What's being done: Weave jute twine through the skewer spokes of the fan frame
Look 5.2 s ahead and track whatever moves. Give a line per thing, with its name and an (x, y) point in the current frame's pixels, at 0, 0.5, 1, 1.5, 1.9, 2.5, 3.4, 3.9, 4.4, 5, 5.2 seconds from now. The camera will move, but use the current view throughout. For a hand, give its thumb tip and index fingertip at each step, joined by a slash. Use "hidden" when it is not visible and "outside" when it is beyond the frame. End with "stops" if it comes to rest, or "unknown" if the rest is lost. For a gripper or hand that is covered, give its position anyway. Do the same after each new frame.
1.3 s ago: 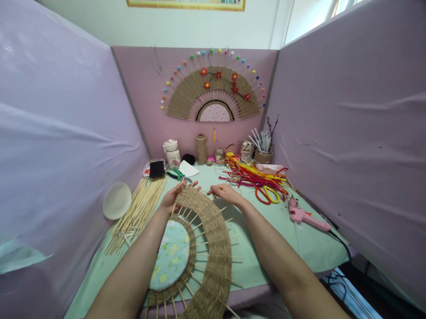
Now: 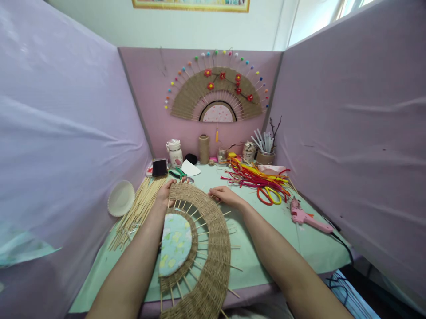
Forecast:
woven jute fan frame with skewer spokes: (196, 245) (197, 249) (198, 246) (197, 235) (200, 224) (200, 218) (198, 204) (199, 200) (199, 197) stops
left hand: (176, 179)/(174, 182) (181, 198)/(185, 200) (177, 211)/(185, 203) (176, 202)/(180, 195) (176, 199)/(180, 192) (174, 197)/(179, 191) (170, 191)/(173, 182) (170, 190)/(173, 184) unknown
right hand: (208, 189)/(208, 197) (211, 196)/(214, 201) (215, 185)/(213, 195) (220, 178)/(217, 186) (220, 179)/(221, 184) (229, 171)/(220, 184) (227, 174)/(227, 177) (224, 179)/(224, 181) (229, 172)/(226, 178) stops

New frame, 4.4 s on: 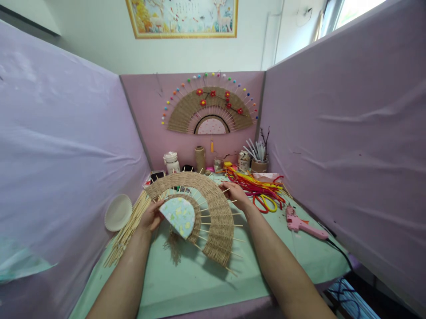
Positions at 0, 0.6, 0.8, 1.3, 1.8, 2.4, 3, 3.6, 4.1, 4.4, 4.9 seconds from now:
woven jute fan frame with skewer spokes: (194, 208) (193, 208) (193, 207) (190, 200) (190, 196) (193, 193) (192, 190) (185, 189) (184, 185) stops
right hand: (222, 182)/(220, 188) (226, 179)/(222, 185) (224, 181)/(221, 187) (226, 180)/(223, 182) (232, 174)/(223, 184) (223, 184)/(220, 185) (229, 177)/(224, 185) (228, 181)/(229, 184) (233, 174)/(224, 185) (234, 174)/(224, 185) (228, 180)/(228, 187)

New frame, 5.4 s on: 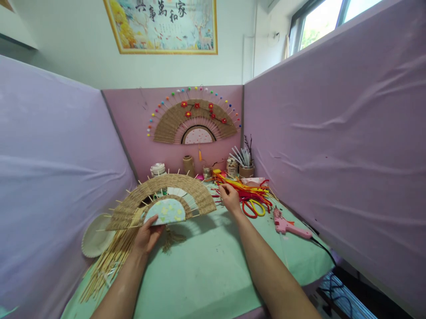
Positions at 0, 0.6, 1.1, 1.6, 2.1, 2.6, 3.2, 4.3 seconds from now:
woven jute fan frame with skewer spokes: (166, 196) (175, 189) (168, 192) (166, 191) (163, 190) (170, 194) (169, 197) (168, 200)
small hank of jute twine: hidden (222, 215) (226, 211) (228, 212) (221, 214) (215, 214) (221, 203) (224, 203)
left hand: (158, 217)/(159, 206) (167, 210)/(166, 198) (162, 213)/(160, 200) (161, 212)/(160, 201) (158, 212)/(156, 200) (153, 213)/(153, 201) (152, 213)/(152, 201) (153, 214)/(155, 204)
right hand: (219, 186)/(218, 190) (235, 182)/(227, 187) (228, 186)/(223, 193) (226, 190)/(224, 194) (217, 196)/(218, 200) (214, 203)/(212, 204) (219, 195)/(219, 198) (222, 197)/(221, 199)

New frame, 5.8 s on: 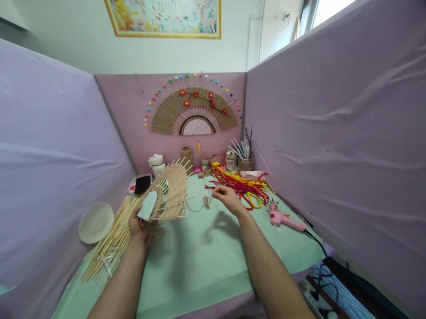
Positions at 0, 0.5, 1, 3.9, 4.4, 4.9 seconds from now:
woven jute fan frame with skewer spokes: (162, 191) (167, 194) (173, 196) (179, 208) (178, 202) (187, 193)
small hank of jute twine: (206, 203) (220, 212) (205, 226) stops
right hand: (211, 194)/(213, 196) (222, 195)/(221, 196) (212, 188)/(205, 191) (210, 192)/(194, 209) (203, 213)/(190, 209) (204, 210)/(194, 201)

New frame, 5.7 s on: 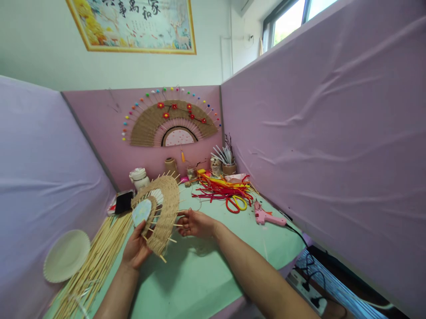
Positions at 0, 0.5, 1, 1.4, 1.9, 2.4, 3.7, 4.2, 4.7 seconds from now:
woven jute fan frame with skewer spokes: (156, 207) (151, 205) (150, 208) (151, 208) (155, 208) (154, 209) (153, 209) (161, 217) (166, 218)
left hand: (147, 223)/(155, 213) (151, 222)/(158, 214) (153, 222)/(159, 217) (155, 222)/(161, 217) (156, 222)/(162, 216) (156, 222)/(161, 217) (158, 222)/(164, 217) (165, 228)/(169, 223) (179, 229)/(183, 220)
right hand: (186, 207)/(175, 216) (193, 237)/(193, 237) (181, 240)/(185, 251) (181, 239)/(187, 250) (178, 258)/(182, 262) unknown

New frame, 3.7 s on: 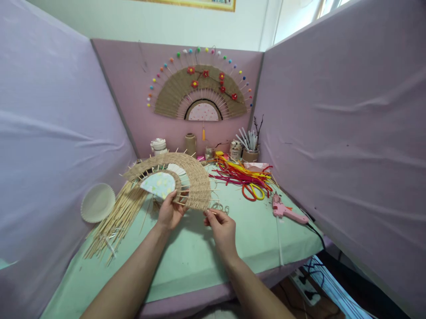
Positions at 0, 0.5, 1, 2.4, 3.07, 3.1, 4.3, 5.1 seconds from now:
woven jute fan frame with skewer spokes: (175, 178) (182, 187) (187, 189) (186, 198) (189, 200) (189, 200) (189, 204) (190, 191)
left hand: (178, 191)/(184, 188) (184, 198)/(188, 194) (199, 202)/(201, 194) (194, 218)/(196, 206) (196, 222)/(197, 207) (197, 222)/(197, 208) (177, 214)/(188, 209) (174, 208)/(182, 207)
right hand: (208, 210)/(205, 210) (208, 212)/(205, 216) (209, 222)/(207, 225) (215, 217)/(216, 222) (227, 210)/(229, 217) (227, 210)/(229, 216) (219, 209)/(216, 211) (223, 217)/(223, 220)

